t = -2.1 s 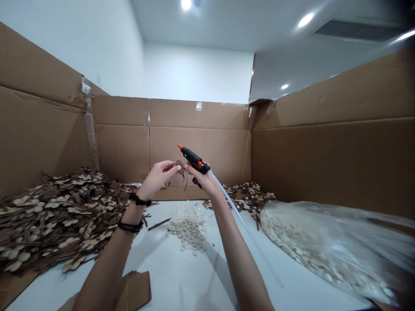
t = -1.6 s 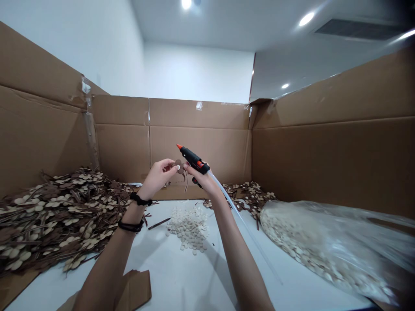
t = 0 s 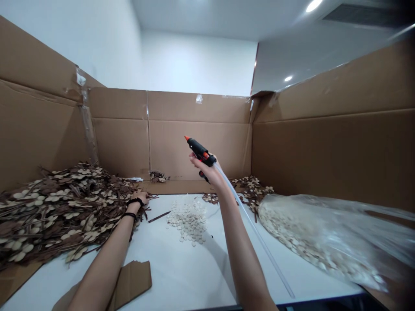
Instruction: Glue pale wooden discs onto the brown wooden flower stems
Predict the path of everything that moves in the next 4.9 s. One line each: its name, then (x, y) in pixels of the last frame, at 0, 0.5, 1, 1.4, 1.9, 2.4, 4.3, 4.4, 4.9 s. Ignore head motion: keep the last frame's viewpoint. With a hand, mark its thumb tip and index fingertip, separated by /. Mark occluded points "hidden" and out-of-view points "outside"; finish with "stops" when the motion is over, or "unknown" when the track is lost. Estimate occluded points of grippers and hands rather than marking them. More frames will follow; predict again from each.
black and orange hot glue gun: (200, 151) (190, 156) (198, 152) (196, 156) (195, 156) (197, 155) (207, 150) (208, 150) (215, 148)
brown wooden flower stem: hidden (149, 185) (162, 151) (166, 152) (167, 153) (167, 152) (185, 164) (186, 164) (193, 157)
right hand: (191, 158)/(190, 158) (185, 163)/(182, 162) (192, 152)/(191, 159) (199, 150)/(193, 169) (199, 149)/(198, 169) (201, 148)/(198, 166) (193, 160)/(198, 157) (193, 161)/(198, 158) (200, 155)/(203, 157)

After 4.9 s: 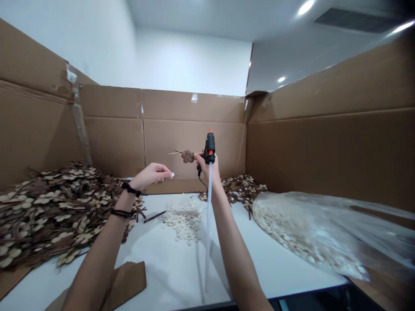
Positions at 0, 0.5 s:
black and orange hot glue gun: (209, 147) (197, 149)
brown wooden flower stem: (187, 156) (178, 165)
pale wooden disc: (172, 175) (176, 165)
left hand: (174, 173)/(172, 178) (177, 163)/(173, 167)
right hand: (195, 154)/(198, 156) (184, 161)/(189, 161)

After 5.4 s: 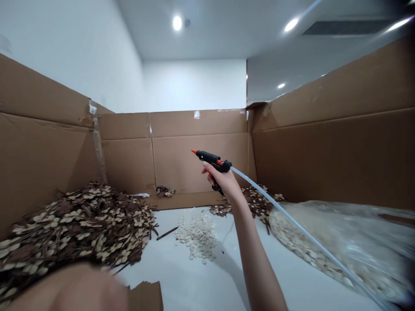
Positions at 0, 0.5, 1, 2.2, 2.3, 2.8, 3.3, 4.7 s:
black and orange hot glue gun: (212, 160) (208, 163) (203, 165) (199, 170) (198, 171) (199, 171) (199, 170) (201, 165)
brown wooden flower stem: hidden hidden (145, 203) (170, 172) (171, 174) (173, 175) (173, 175) (187, 180)
right hand: (203, 162)/(204, 172) (199, 168)/(201, 174) (194, 173)/(197, 176) (198, 171)/(194, 183) (202, 168)/(195, 185) (204, 165)/(200, 185) (203, 164)/(204, 185) (191, 176)/(196, 176)

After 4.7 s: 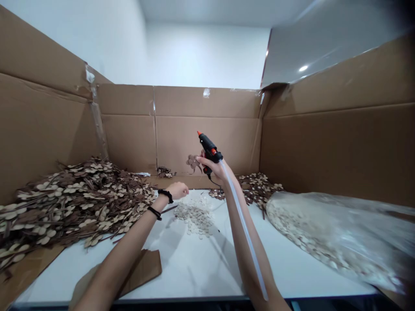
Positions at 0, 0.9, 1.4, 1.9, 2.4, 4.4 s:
black and orange hot glue gun: (209, 147) (216, 144) (206, 147) (205, 147) (205, 148) (231, 145)
brown wooden flower stem: (193, 162) (198, 154) (190, 160) (191, 161) (189, 159) hidden
left hand: (185, 192)/(189, 194) (185, 156)/(183, 159) (191, 156)/(189, 160) (190, 157)/(186, 160) (189, 158)/(182, 151) (165, 177)/(163, 178)
right hand: (197, 158)/(202, 158) (202, 150)/(207, 152) (193, 155)/(198, 156) (192, 156)/(198, 156) (190, 158)/(197, 157) (224, 143)/(220, 153)

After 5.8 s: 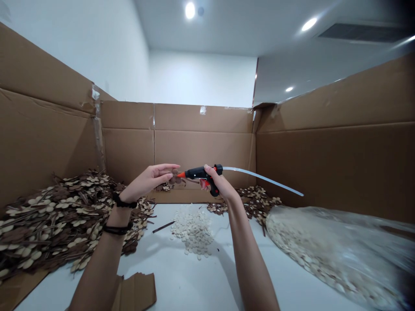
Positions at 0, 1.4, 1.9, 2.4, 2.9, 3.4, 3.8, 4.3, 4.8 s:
black and orange hot glue gun: (201, 173) (198, 166) (204, 164) (215, 161) (217, 159) (210, 159) (206, 160) stops
brown wooden flower stem: (176, 178) (182, 182) (185, 178) (194, 171) (195, 170) (190, 170) (187, 172) stops
pale wooden disc: hidden hidden hidden hidden (184, 195) (181, 175) stops
left hand: (176, 175)/(181, 168) (179, 179)/(182, 165) (179, 179)/(183, 173) (175, 224)/(177, 224) (186, 198)/(184, 198) (184, 173)/(181, 178) (186, 173)/(181, 178) (186, 170)/(182, 172) (186, 173)/(181, 175)
right hand: (204, 164)/(204, 184) (188, 178)/(191, 177) (192, 176)/(197, 173) (201, 171)/(207, 168) (202, 169)/(208, 167) (197, 169)/(201, 170) (193, 171)/(198, 172) stops

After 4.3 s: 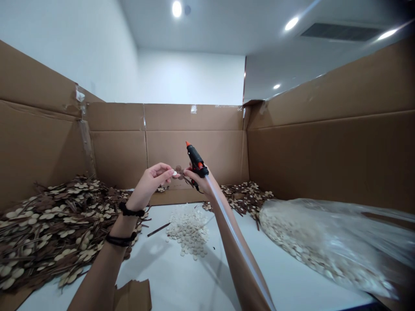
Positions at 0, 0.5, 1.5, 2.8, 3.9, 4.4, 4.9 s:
black and orange hot glue gun: (196, 160) (194, 161) (195, 161) (192, 162) (237, 164) (216, 159) (192, 166)
brown wooden flower stem: (179, 173) (178, 174) (178, 176) (176, 177) (223, 170) hidden hidden
brown wooden flower stem: hidden hidden hidden hidden hidden (145, 208) (163, 172)
right hand: (184, 171)/(189, 172) (183, 173)/(187, 172) (183, 173)/(188, 173) (181, 172)/(186, 174) (223, 166)/(229, 167) (207, 160)/(209, 167) (199, 159)/(191, 175)

